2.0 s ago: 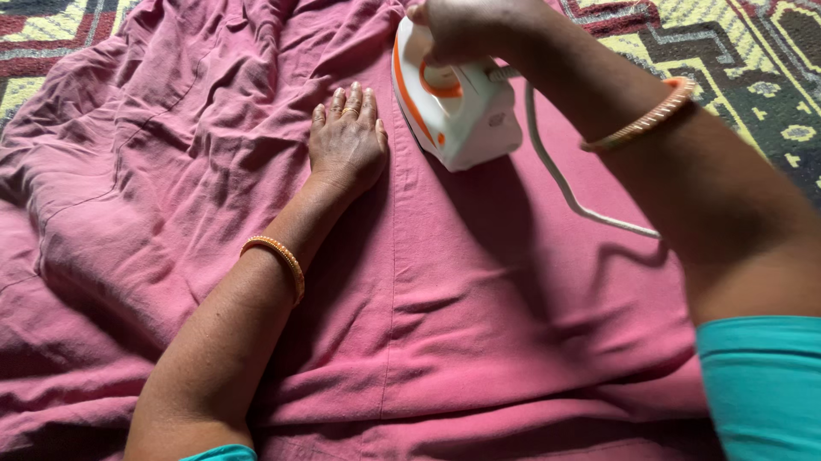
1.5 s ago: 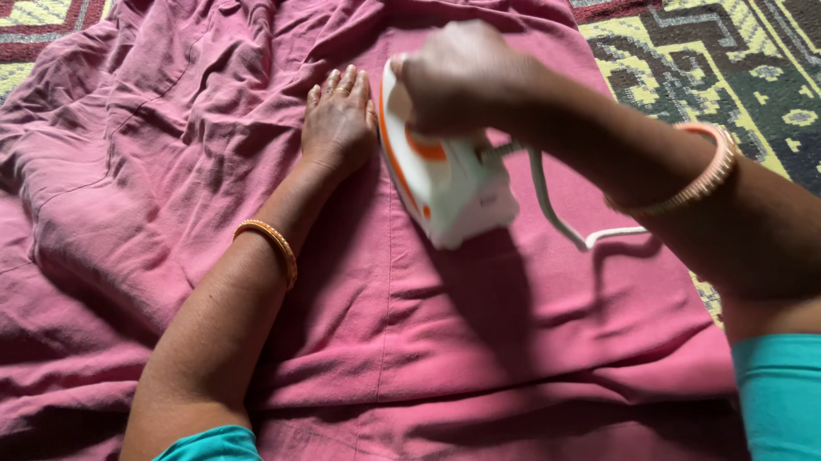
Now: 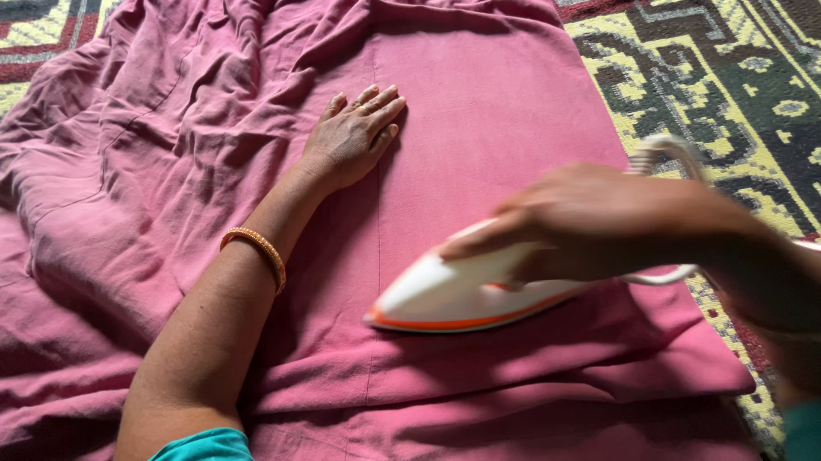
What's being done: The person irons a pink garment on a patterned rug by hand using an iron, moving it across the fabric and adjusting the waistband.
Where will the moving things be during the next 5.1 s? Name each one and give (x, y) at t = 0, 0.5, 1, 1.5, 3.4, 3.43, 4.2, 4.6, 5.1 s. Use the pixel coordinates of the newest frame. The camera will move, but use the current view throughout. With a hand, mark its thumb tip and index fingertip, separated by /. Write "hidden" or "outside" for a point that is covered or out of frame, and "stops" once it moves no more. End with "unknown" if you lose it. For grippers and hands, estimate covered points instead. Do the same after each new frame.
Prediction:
white and orange iron: (494, 279) (531, 265) (500, 183) (477, 68) (491, 46) (490, 47) (462, 58) (550, 46) (457, 63)
left hand: (396, 128)/(402, 96) (389, 127)/(393, 94) (346, 69)/(347, 53) (348, 67)/(350, 51) (419, 147)/(404, 105) (413, 141)/(397, 101) (442, 176)/(431, 138) (464, 206)/(463, 156) (465, 202)/(462, 151)
right hand: (502, 301)/(438, 262) (550, 285)/(492, 251) (485, 169)/(461, 134) (462, 53)/(438, 11) (466, 22)/outside (462, 24)/outside (431, 41)/(443, 5) (517, 13)/(532, 1) (419, 50)/(425, 15)

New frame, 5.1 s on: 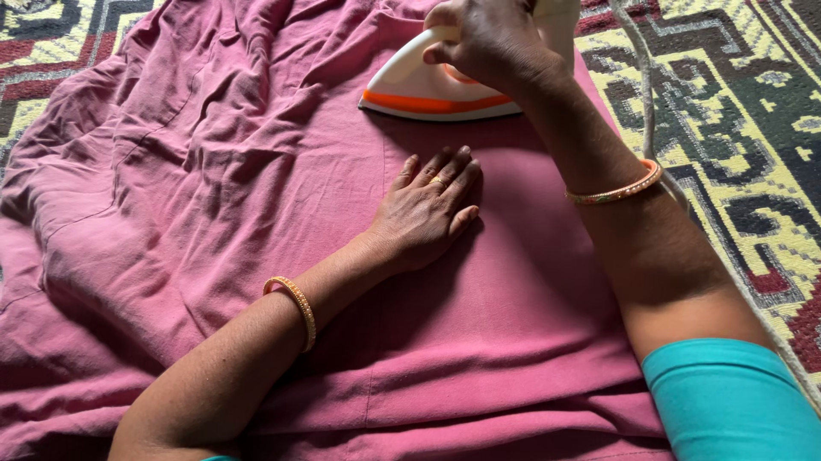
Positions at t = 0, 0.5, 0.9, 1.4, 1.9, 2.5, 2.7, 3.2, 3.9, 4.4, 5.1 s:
white and orange iron: (464, 72) (572, 71) (484, 92) (566, 91) (495, 145) (611, 145) (554, 172) (548, 198) (457, 248) (510, 240) (597, 215)
left hand: (473, 209)/(470, 159) (390, 137)/(377, 102) (365, 126)/(362, 94) (363, 127)/(356, 92) (361, 126)/(353, 91) (358, 127)/(350, 93) (360, 125)/(352, 92) (357, 125)/(350, 92) (357, 125)/(350, 92) (356, 132)/(348, 99) (356, 133)/(349, 102)
right hand: (426, 60)/(432, 25) (544, 43)/(546, 21) (457, 78)/(457, 49) (552, 69)/(542, 52) (471, 133)/(462, 106) (595, 127)/(587, 103) (535, 174)/(529, 142) (542, 207)/(528, 173) (439, 255)/(415, 217) (513, 256)/(465, 223) (584, 198)/(567, 174)

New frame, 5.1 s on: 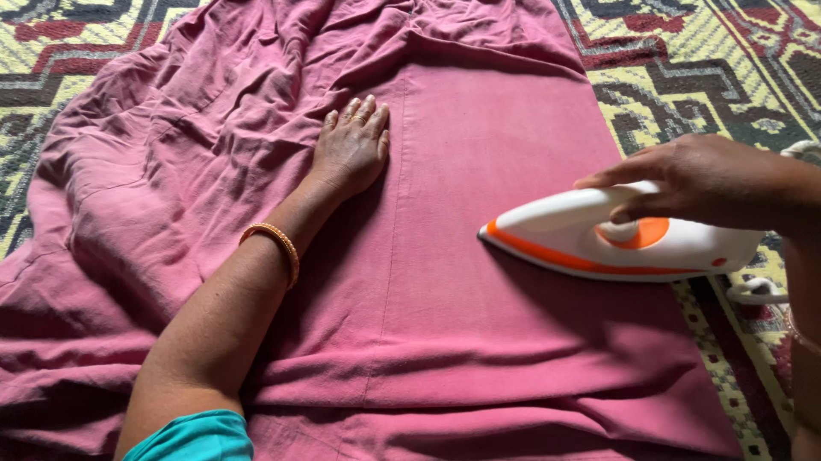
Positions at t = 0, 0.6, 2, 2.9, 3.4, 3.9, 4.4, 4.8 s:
white and orange iron: (618, 237) (519, 263) (572, 270) (494, 273) (608, 241) (532, 168) (518, 88) (637, 89)
right hand: (607, 218)/(591, 193) (492, 258)/(459, 217) (522, 290)/(490, 244) (499, 268)/(457, 220) (647, 233)/(582, 201) (544, 130)/(518, 114) (517, 58)/(504, 32) (651, 60)/(631, 34)

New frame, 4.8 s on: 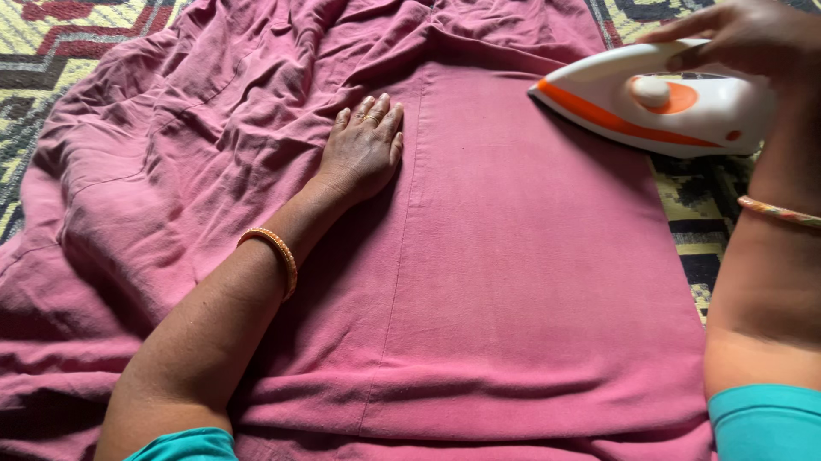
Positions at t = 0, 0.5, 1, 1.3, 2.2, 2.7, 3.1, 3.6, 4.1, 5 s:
white and orange iron: (652, 102) (563, 104) (523, 167) (541, 232) (782, 151) (781, 131) stops
pink garment: (366, 254) (366, 254) (366, 254) (366, 254) (366, 254) (363, 257) (369, 249) (352, 269) (339, 292) (351, 241)
left hand: (400, 135)/(395, 102) (399, 135)/(394, 102) (395, 133)/(389, 100) (389, 131)/(382, 98) (392, 155)/(387, 126) (324, 232)/(318, 207) (318, 209)/(314, 196) (248, 336)/(262, 318) (430, 310)/(410, 307) (413, 62)/(428, 31)
right hand: (663, 72)/(644, 44) (564, 64)/(551, 35) (526, 134)/(498, 112) (541, 206)/(506, 184) (718, 162)/(700, 143) (638, 235)/(649, 234) (668, 214)/(654, 186) (708, 337)/(668, 302) (678, 207)/(669, 207) (560, 44)/(566, 44)

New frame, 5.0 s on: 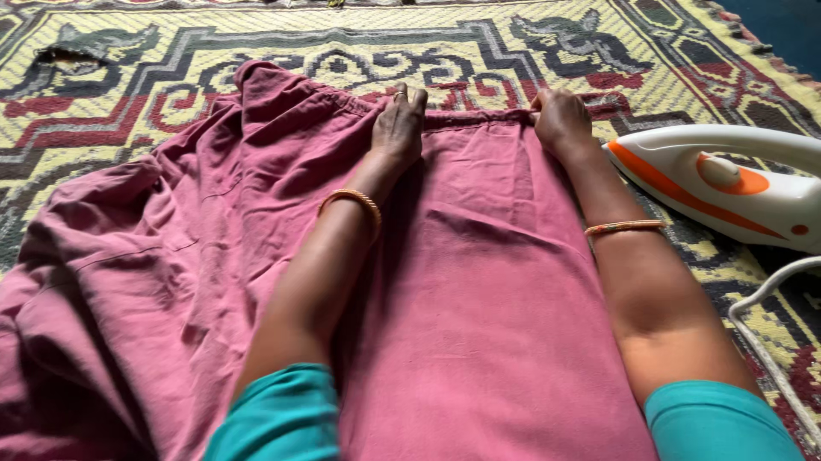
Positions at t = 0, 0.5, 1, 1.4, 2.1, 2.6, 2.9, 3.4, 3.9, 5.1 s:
pink garment: (346, 288) (337, 301) (344, 297) (351, 287) (355, 270) (352, 268) (353, 270) (349, 275) (361, 282) (358, 274)
left hand: (402, 123)/(415, 97) (422, 172)/(424, 146) (426, 156)/(428, 130) (415, 143)/(416, 118) (408, 129)/(425, 114) (402, 122)/(414, 104) (401, 124)/(415, 110) (545, 300)/(579, 258) (504, 210)/(505, 168) (426, 142)/(425, 114)
right hand: (533, 105)/(538, 104) (407, 258)/(391, 224) (498, 151)/(523, 116) (476, 140)/(481, 125) (507, 128)/(524, 93) (423, 196)/(421, 149) (461, 155)/(458, 116) (512, 122)/(521, 87) (586, 132)/(581, 139) (433, 182)/(432, 139)

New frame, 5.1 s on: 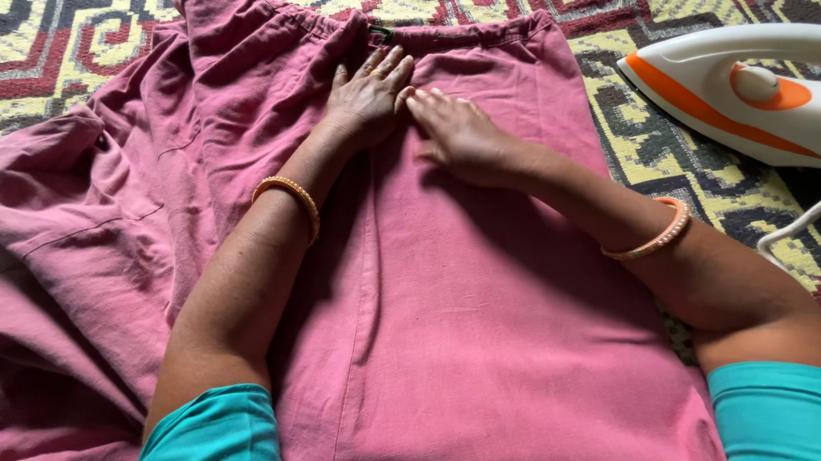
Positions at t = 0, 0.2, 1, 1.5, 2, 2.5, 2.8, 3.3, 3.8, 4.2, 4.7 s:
white and orange iron: (744, 95) (744, 95) (744, 95) (744, 95) (744, 95) (744, 95) (744, 95) (744, 95) (744, 95) (744, 95) (747, 125)
left hand: (411, 89)/(407, 56) (406, 84)/(404, 54) (387, 79)/(394, 52) (425, 107)/(435, 69) (439, 100)/(432, 66) (392, 91)/(382, 59) (449, 118)/(440, 86) (446, 119)/(435, 83) (448, 118)/(437, 81) (447, 121)/(437, 86) (393, 85)/(395, 65)
right hand: (420, 134)/(417, 83) (445, 111)/(446, 64) (443, 102)/(454, 56) (475, 90)/(507, 41) (477, 96)/(483, 52) (512, 72)/(538, 27) (471, 104)/(492, 54) (553, 168)/(573, 110) (504, 203)/(506, 140) (629, 86)/(660, 33) (740, 96)/(742, 56)

